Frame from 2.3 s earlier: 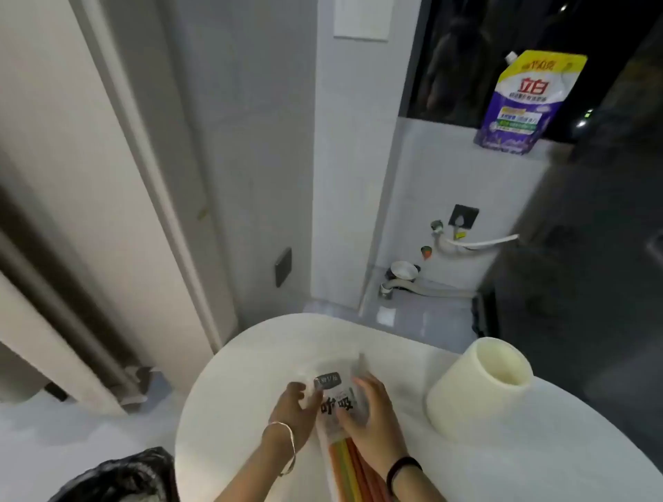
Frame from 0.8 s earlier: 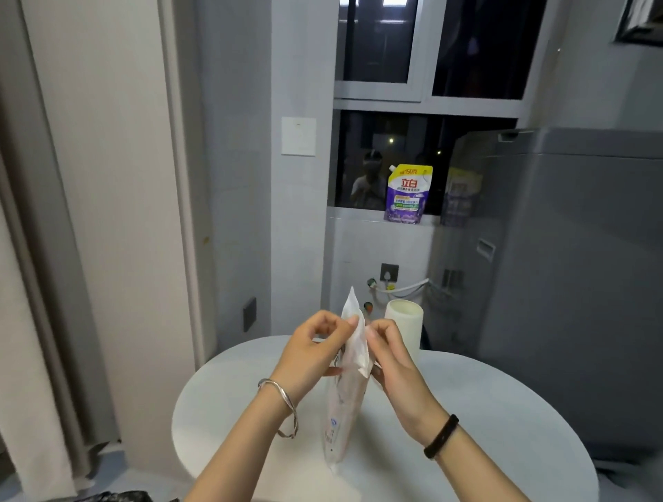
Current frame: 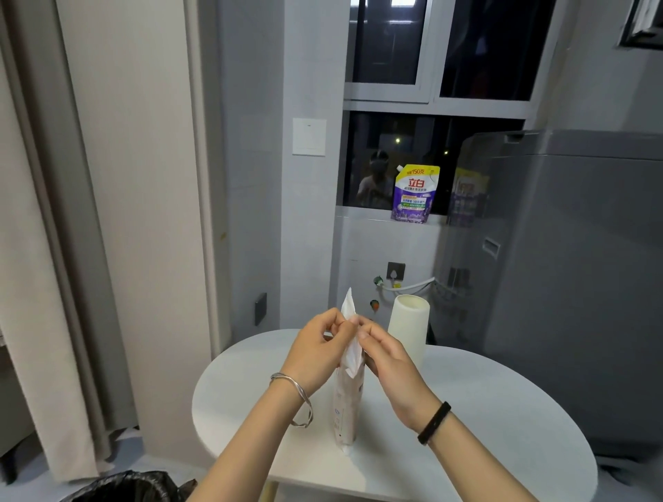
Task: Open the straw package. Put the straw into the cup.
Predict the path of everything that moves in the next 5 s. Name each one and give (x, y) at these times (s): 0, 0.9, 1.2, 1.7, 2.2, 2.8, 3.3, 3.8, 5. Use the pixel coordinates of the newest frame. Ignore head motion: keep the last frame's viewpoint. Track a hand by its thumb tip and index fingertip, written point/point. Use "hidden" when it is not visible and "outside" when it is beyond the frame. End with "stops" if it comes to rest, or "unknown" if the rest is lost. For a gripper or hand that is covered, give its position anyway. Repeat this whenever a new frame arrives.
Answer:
plastic straw package: (348, 383) (354, 369) (348, 366) (349, 338) (309, 291) (282, 324) (303, 333) (306, 332) (313, 311)
bunch of pink, blue, green and orange straws: hidden hidden hidden hidden hidden hidden (384, 327) (390, 309) (472, 233)
left hand: (356, 315)/(347, 339) (330, 310)/(328, 330) (324, 281)/(353, 310) (342, 304)/(375, 334) (368, 315)/(341, 295) (347, 308)/(350, 309) (364, 307)/(358, 316) (346, 300)/(349, 306) (348, 289)/(347, 294)
right hand: (355, 330)/(337, 328) (382, 304)/(368, 303) (363, 302)/(362, 320) (364, 290)/(365, 306) (419, 300)/(390, 300) (394, 308)/(388, 308) (413, 311)/(412, 308) (411, 287)/(402, 293) (463, 223)/(456, 239)

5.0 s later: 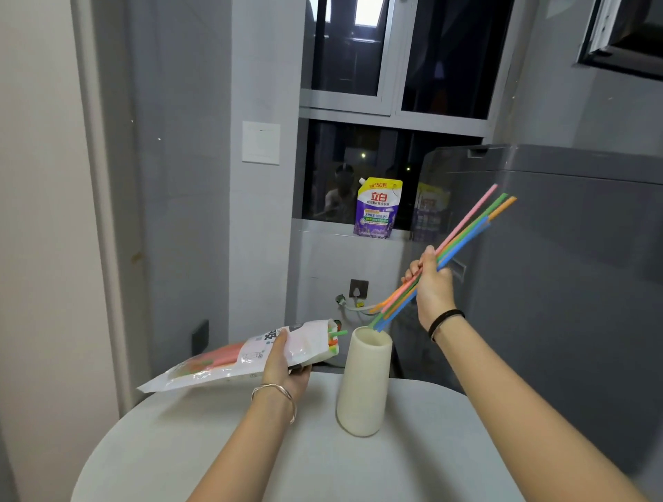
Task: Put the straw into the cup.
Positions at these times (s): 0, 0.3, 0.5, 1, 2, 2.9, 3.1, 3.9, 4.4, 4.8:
plastic straw package: (249, 356) (254, 360) (253, 362) (247, 368) (190, 410) (208, 374) (199, 405) (189, 444) (207, 435) (209, 409)
bunch of pink, blue, green and orange straws: (439, 259) (406, 289) (387, 319) (378, 332) (352, 365) stops
bunch of green, yellow, orange and pink straws: hidden hidden hidden hidden hidden hidden hidden (288, 402) (324, 395) (405, 350)
left hand: (294, 325)/(294, 330) (301, 332)/(299, 336) (297, 334)/(295, 337) (293, 341)/(289, 344) (248, 383)/(234, 386) (265, 399)/(258, 378) (253, 399)/(250, 390) (242, 405)/(250, 396) (258, 399)/(264, 391) (254, 373)/(262, 372)
right hand: (428, 246)/(421, 265) (395, 285)/(390, 301) (377, 313)/(368, 324) (355, 333)/(371, 318) (343, 375)/(384, 341) (337, 397)/(319, 393) (320, 393)/(306, 402) (337, 379)/(333, 395) (343, 373)/(339, 389) (388, 331)/(383, 355)

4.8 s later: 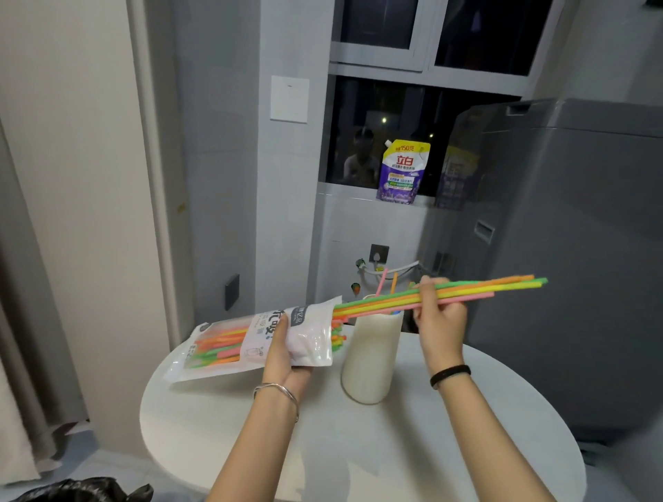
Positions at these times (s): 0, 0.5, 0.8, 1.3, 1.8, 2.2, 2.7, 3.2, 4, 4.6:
plastic straw package: (255, 341) (260, 340) (261, 341) (262, 340) (252, 324) (267, 297) (251, 339) (252, 347) (279, 349) (265, 343)
bunch of green, yellow, orange and pink straws: (437, 296) (484, 246) (426, 262) (387, 296) (390, 295) (390, 295) (390, 295) (390, 295) (390, 295) hidden
bunch of orange, pink and yellow straws: hidden hidden hidden hidden hidden hidden (326, 333) (343, 330) (388, 324) (475, 260)
left hand: (295, 312)/(300, 314) (299, 311)/(300, 314) (297, 313)/(300, 314) (302, 316)/(303, 315) (300, 313)/(295, 310) (327, 311)/(309, 304) (296, 320)/(293, 320) (294, 321)/(296, 318) (317, 320)/(330, 320) (307, 316)/(311, 315)
right hand: (422, 278)/(417, 298) (468, 230)/(459, 250) (405, 257)/(409, 276) (389, 272)/(398, 264) (370, 318)/(347, 322) (370, 324)/(350, 318) (378, 321)/(373, 328) (387, 310)/(385, 311) (392, 294)/(376, 304) (476, 219)/(476, 250)

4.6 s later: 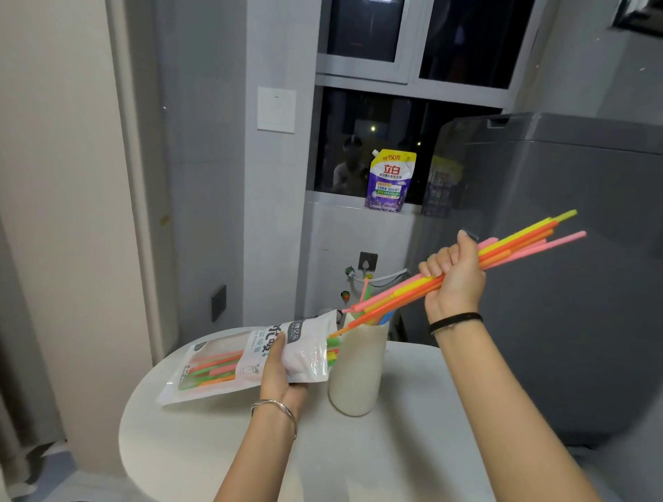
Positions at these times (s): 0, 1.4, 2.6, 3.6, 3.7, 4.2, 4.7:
plastic straw package: (249, 358) (244, 361) (245, 363) (243, 364) (244, 364) (236, 347) (261, 302)
bunch of orange, pink and yellow straws: (456, 272) (388, 259) (374, 305) stops
left hand: (291, 330)/(296, 328) (283, 336)/(289, 333) (285, 337)/(288, 334) (284, 338)/(291, 335) (285, 338)/(294, 336) (286, 331)/(284, 327) (320, 333)/(308, 324)
right hand: (456, 232)/(456, 263) (363, 244)/(365, 265) (382, 258)/(381, 226) (359, 288)/(371, 284) (355, 294)/(372, 279) (363, 334)/(354, 328) (358, 349)/(338, 342)

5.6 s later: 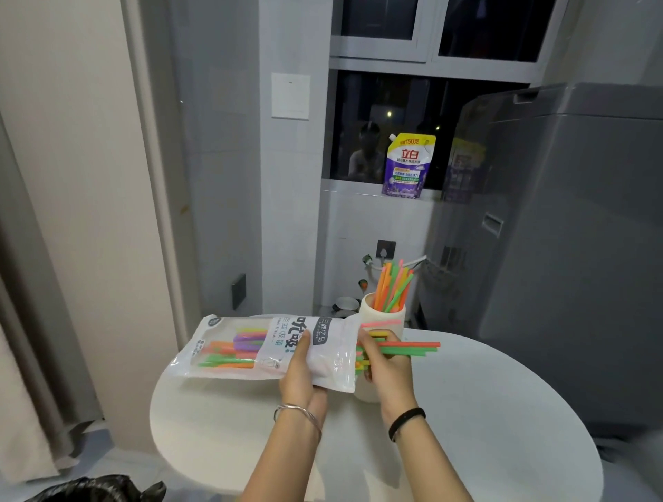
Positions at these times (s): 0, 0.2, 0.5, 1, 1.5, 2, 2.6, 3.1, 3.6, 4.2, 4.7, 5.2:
plastic straw package: (267, 349) (255, 354) (263, 352) (266, 355) (256, 356) (275, 350) (270, 351) (268, 351) (264, 351) (264, 352) (254, 331) (276, 290)
bunch of green, red and yellow straws: (347, 347) (363, 338) (370, 341) (392, 333) (440, 318) (443, 289) (454, 206) (412, 228) (392, 278) (386, 295) (393, 294) (393, 294)
left hand: (313, 332)/(310, 329) (298, 331)/(295, 328) (309, 334)/(304, 329) (312, 335)/(312, 327) (302, 329)/(301, 326) (320, 329)/(320, 322) (311, 330)/(313, 321) (309, 329)/(313, 321) (306, 328)/(310, 321) (308, 329)/(307, 323) (304, 320)/(298, 317) (337, 320)/(320, 314)
right hand: (359, 330)/(361, 332) (388, 327)/(389, 332) (375, 324)/(374, 329) (388, 316)/(385, 318) (406, 301)/(416, 318) (386, 286)/(385, 297) (425, 201)/(431, 224) (388, 229)/(401, 252) (372, 255)/(384, 266) (382, 254)/(378, 247) (394, 332)/(382, 329) (367, 346)/(349, 351)

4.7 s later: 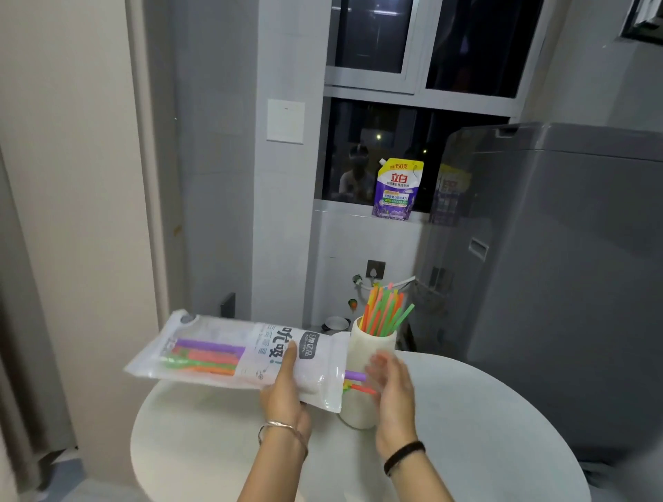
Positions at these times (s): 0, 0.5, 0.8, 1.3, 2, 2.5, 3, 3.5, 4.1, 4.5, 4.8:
plastic straw package: (245, 355) (268, 313) (248, 348) (259, 378) (261, 386) (263, 379) (237, 387) stops
bunch of purple, pink, red and green straws: hidden hidden (308, 375) (341, 381) (392, 353) (386, 342) (421, 310) (420, 261) (443, 216) (432, 210) (410, 234)
left hand: (296, 344)/(290, 341) (329, 345)/(312, 338) (304, 346)/(288, 344) (306, 362)/(300, 360) (297, 355)/(304, 351) (304, 354)/(310, 350) (281, 358)/(280, 353) stops
right hand: (385, 356)/(374, 353) (358, 371)/(340, 376) (356, 371)/(348, 381) (358, 362)/(358, 360) (396, 333)/(381, 338) (380, 313)/(368, 334) (417, 278)/(415, 309) (413, 225)/(412, 252) (433, 180)/(431, 206) (422, 173)/(423, 197) (397, 201)/(398, 225)

